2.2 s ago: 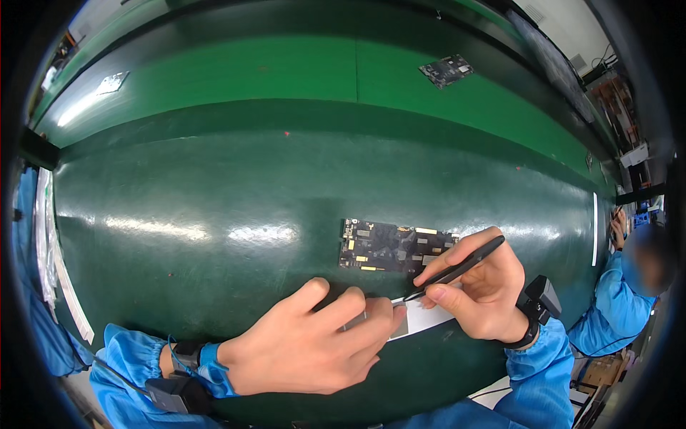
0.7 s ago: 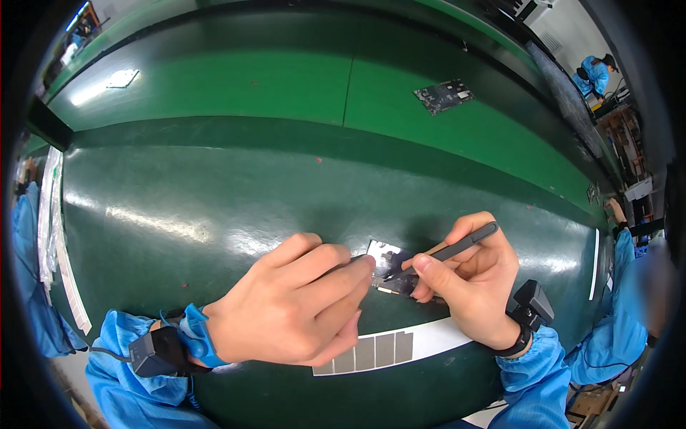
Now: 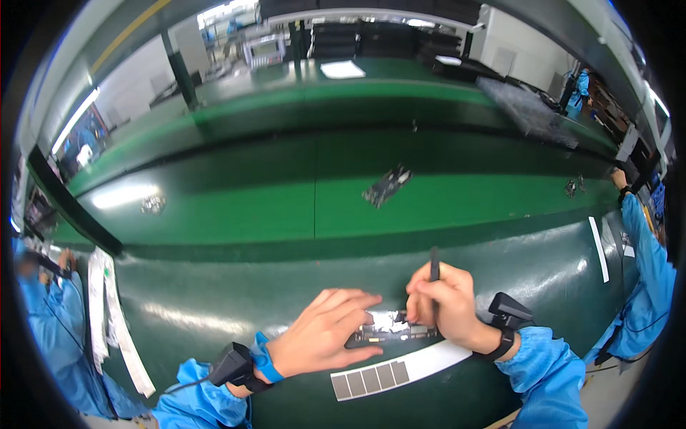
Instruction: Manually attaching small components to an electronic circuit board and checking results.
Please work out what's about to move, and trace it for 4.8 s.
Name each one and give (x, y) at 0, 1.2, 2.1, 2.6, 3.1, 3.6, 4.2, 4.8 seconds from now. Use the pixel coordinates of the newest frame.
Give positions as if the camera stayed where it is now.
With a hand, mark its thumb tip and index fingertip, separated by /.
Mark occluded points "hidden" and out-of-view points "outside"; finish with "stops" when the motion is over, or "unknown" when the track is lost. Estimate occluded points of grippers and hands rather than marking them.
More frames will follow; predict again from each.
black tweezers: (434, 281) (588, 191) hidden (528, 220) (283, 296) (166, 308) (356, 298) (389, 291)
black circuit board: (391, 327) (231, 167) (231, 167) (231, 167) (231, 167) (231, 167) (231, 167) hidden
black circuit board: (387, 186) (357, 181) (292, 184) (290, 192) (295, 185) (311, 185) (295, 185) (228, 290)
left hand: (375, 345)/(372, 325) (352, 206)/(337, 172) (299, 195)/(287, 187) (291, 205)/(285, 197) (299, 198)/(289, 186) (310, 195)/(301, 181) (297, 198)/(288, 184) (244, 298)/(231, 284)
right hand: (419, 284)/(412, 287) (580, 191)/(566, 211) unknown

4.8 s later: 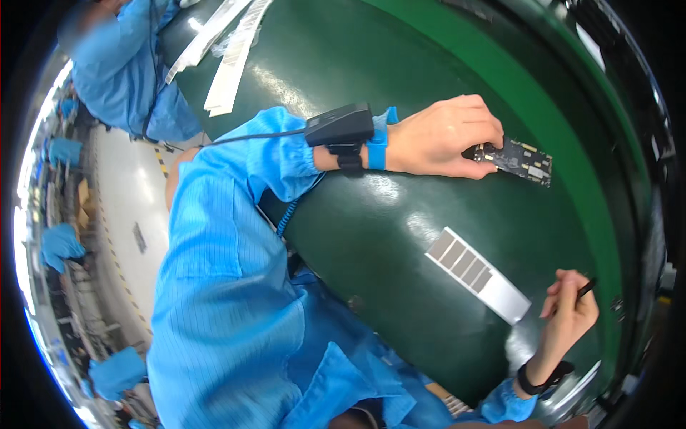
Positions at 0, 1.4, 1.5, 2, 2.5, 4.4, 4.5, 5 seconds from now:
black tweezers: (581, 292) (528, 290) (530, 288) (551, 283) (561, 256) (579, 278) (576, 280) (528, 303)
black circuit board: (514, 160) (512, 226) stops
left hand: (486, 167)/(498, 147) (446, 310)/(466, 291) (448, 307)/(470, 290) (448, 307)/(467, 290) (492, 252)/(498, 240) (504, 257)/(509, 248) (500, 256)/(504, 247) (445, 297)/(466, 285)
right hand: (571, 273)/(561, 274) (510, 291)/(534, 279) (512, 289)/(535, 277) (543, 281)/(558, 273) (558, 250)/(569, 238) (570, 272)/(580, 262) (566, 275)/(577, 264) (510, 301)/(533, 289)

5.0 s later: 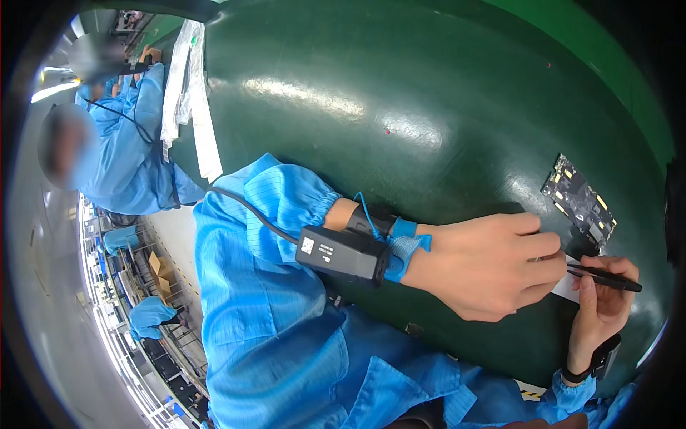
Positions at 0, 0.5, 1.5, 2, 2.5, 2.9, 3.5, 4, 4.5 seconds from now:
black tweezers: (606, 278) (605, 269) (633, 184) (641, 200) (605, 270) (624, 250) (617, 199) (638, 220) (626, 270)
black circuit board: (579, 202) (579, 202) (579, 202) (579, 202) (579, 202) (579, 202) (579, 202) (579, 202) (584, 43)
left hand: (510, 297)/(532, 276) (513, 292)/(528, 274) (529, 198)/(525, 183) (529, 199)/(532, 182) (512, 297)/(528, 277) (517, 296)/(525, 278) (521, 208)/(529, 193) (510, 213)/(526, 197) (555, 47)/(557, 13)
right hand: (586, 278)/(610, 258) (585, 266)/(605, 254) (615, 176)/(625, 158) (624, 193)/(639, 178) (584, 270)/(607, 257) (613, 250)/(628, 232) (602, 194)/(615, 180) (620, 211)/(634, 197) (630, 255)/(627, 250)

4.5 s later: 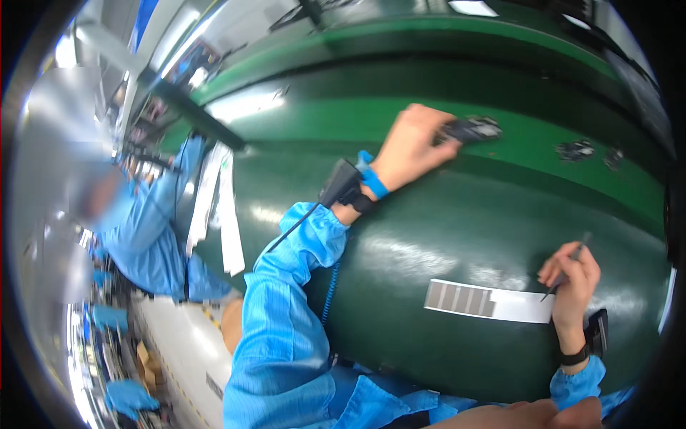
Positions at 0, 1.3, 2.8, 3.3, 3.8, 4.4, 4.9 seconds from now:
black tweezers: (566, 266) hidden (561, 299) (543, 304) (550, 297) (570, 227) (542, 216)
black circuit board: (467, 131) (405, 85) stops
black circuit board: (576, 150) (553, 140) (506, 248) (525, 257) stops
left hand: (451, 146)/(448, 119) (537, 148)/(536, 127) (481, 268)/(493, 241) (474, 334)/(500, 313) (479, 334)/(507, 315) (495, 277)/(516, 258) (470, 254)/(491, 235)

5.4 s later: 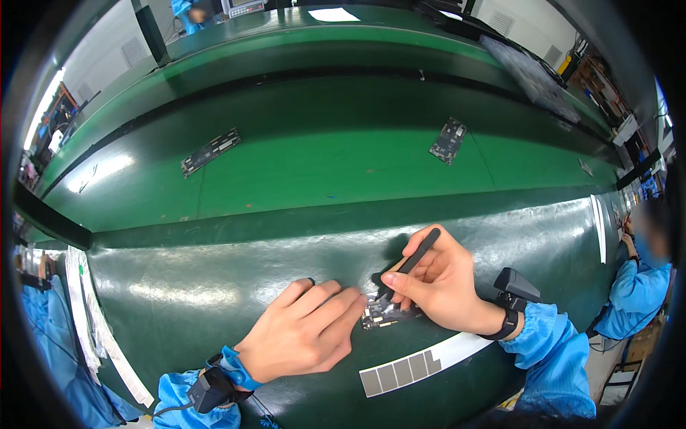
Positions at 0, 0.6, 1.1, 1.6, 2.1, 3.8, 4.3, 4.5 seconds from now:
black tweezers: (411, 263) (505, 306) (480, 332) (496, 289) (461, 272) (526, 252) (502, 275) (514, 252)
black circuit board: (448, 140) (448, 140) (448, 140) (448, 140) (448, 140) (442, 137) (547, 197) (546, 195)
left hand: (339, 327)/(360, 304) (398, 378)/(417, 353) (428, 389)/(447, 367) (439, 386)/(455, 362) (409, 350)/(418, 318) (430, 155)/(420, 127) (510, 208)/(541, 184) (516, 207)/(540, 186)
right hand: (388, 275)/(406, 253) (481, 326)/(498, 300) (467, 350)/(476, 328) (474, 314)/(483, 286) (448, 290)/(455, 258) (516, 253)/(521, 239) (494, 287)/(494, 271) (507, 258)/(509, 246)

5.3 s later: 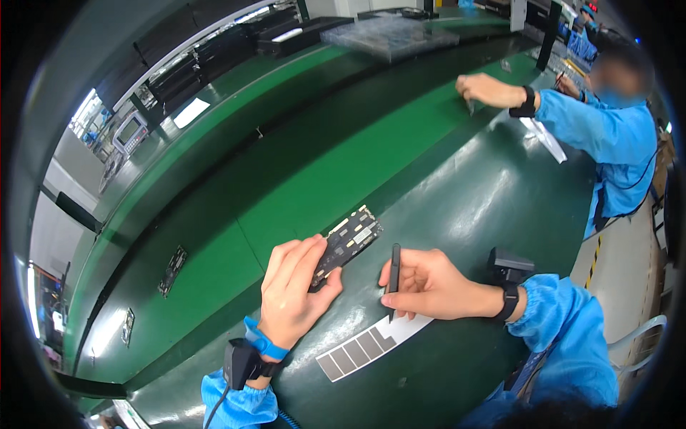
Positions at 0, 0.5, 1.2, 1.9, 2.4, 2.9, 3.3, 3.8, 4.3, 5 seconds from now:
black tweezers: (393, 281) (413, 295) (392, 294) (411, 306) (403, 311) (348, 232) (354, 276) (355, 281) (420, 311) (373, 269)
black circuit board: (343, 245) (318, 287) (318, 287) (318, 287) (318, 287) (320, 287) (326, 319) stops
left hand: (332, 271)/(326, 241) (174, 276)/(175, 263) (196, 310)/(204, 302) (379, 405)/(379, 367) (387, 398)/(390, 359) (344, 331)/(334, 298) (338, 367)/(339, 338) (341, 360)/(345, 332) (368, 373)/(373, 343) (382, 376)/(391, 350)
right hand: (384, 303)/(386, 286) (406, 317)/(404, 302) (384, 316)/(384, 301) (406, 325)/(398, 299) (398, 329)/(394, 309) (342, 245)/(337, 215) (351, 295)/(342, 261) (355, 304)/(342, 272) (414, 329)/(413, 302) (367, 295)/(364, 266)

